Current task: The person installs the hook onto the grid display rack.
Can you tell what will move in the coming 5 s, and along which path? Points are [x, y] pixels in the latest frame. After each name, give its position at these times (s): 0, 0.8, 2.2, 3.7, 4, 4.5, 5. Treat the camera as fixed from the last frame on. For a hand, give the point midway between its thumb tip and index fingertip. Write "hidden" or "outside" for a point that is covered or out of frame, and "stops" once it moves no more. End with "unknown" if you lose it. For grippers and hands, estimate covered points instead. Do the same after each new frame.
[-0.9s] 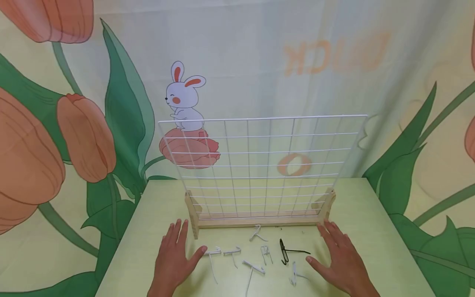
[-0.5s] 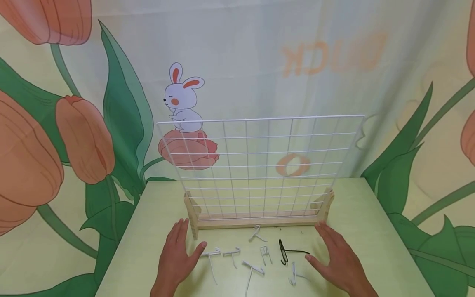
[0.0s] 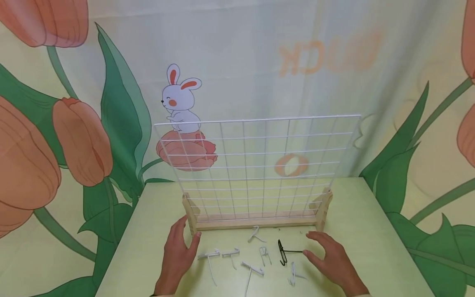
black wire hook: [285, 252] [285, 252] [284, 252] [283, 242] [283, 239] [283, 232] [288, 224]
left hand: [197, 218] [192, 211] [193, 207] stops
right hand: [300, 235] [289, 239] [285, 246] [286, 238] [285, 236] [287, 231] [292, 223]

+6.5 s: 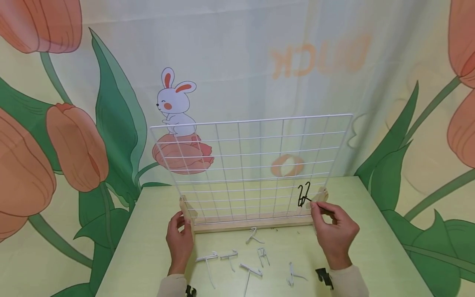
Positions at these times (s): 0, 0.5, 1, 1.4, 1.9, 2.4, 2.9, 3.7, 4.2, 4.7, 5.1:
black wire hook: [305, 197] [313, 179] [310, 174] stops
right hand: [309, 199] [317, 184] [314, 177] [312, 176] [309, 177] [305, 181] [307, 189] [298, 211] [290, 229] [290, 244] [292, 252]

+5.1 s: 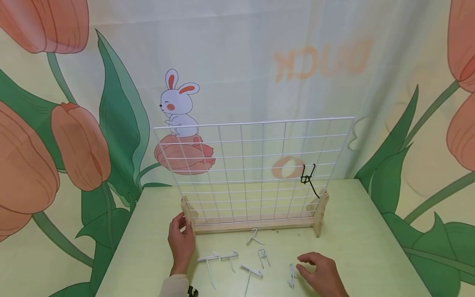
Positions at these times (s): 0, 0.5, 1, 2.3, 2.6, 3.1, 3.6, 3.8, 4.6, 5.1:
white wire hook: [293, 276] [293, 276] [292, 275] [292, 275] [291, 272] [291, 267] [291, 257] [292, 253] [292, 234] [295, 229]
right hand: [292, 253] [294, 264] [292, 266] [292, 267] [292, 264] [292, 261] [290, 254] [292, 250] [292, 231] [294, 225]

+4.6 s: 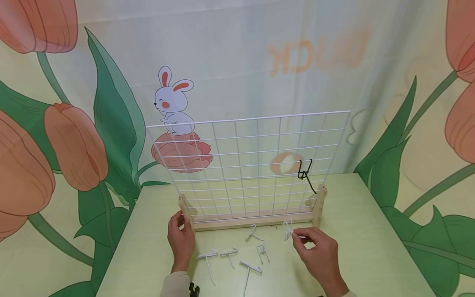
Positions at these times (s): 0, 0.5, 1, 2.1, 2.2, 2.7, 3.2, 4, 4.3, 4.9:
white wire hook: [289, 231] [292, 226] [286, 212] [276, 183] [274, 180] [272, 175] [270, 172] [271, 173] stops
right hand: [290, 227] [291, 222] [285, 210] [274, 181] [272, 179] [270, 173] [268, 171] [266, 176] [266, 177] [270, 184]

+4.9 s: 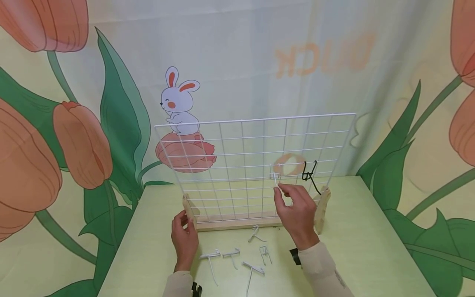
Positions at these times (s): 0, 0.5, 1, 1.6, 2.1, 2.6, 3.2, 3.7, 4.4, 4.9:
right hand: [274, 185] [271, 203] [266, 219] [265, 233] [264, 239] [262, 240] [261, 242] [261, 241] [261, 239] [259, 237]

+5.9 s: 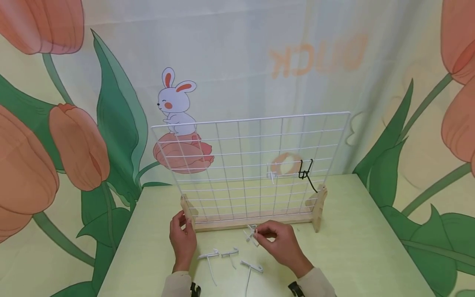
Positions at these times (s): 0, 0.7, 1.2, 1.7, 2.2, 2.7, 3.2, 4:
short white wire hook: [250, 233] [242, 218] [235, 200] [232, 187] [230, 174] [231, 174] [232, 177] [234, 176]
right hand: [253, 227] [245, 215] [237, 199] [235, 187] [231, 174] [231, 173] [231, 177] [233, 184]

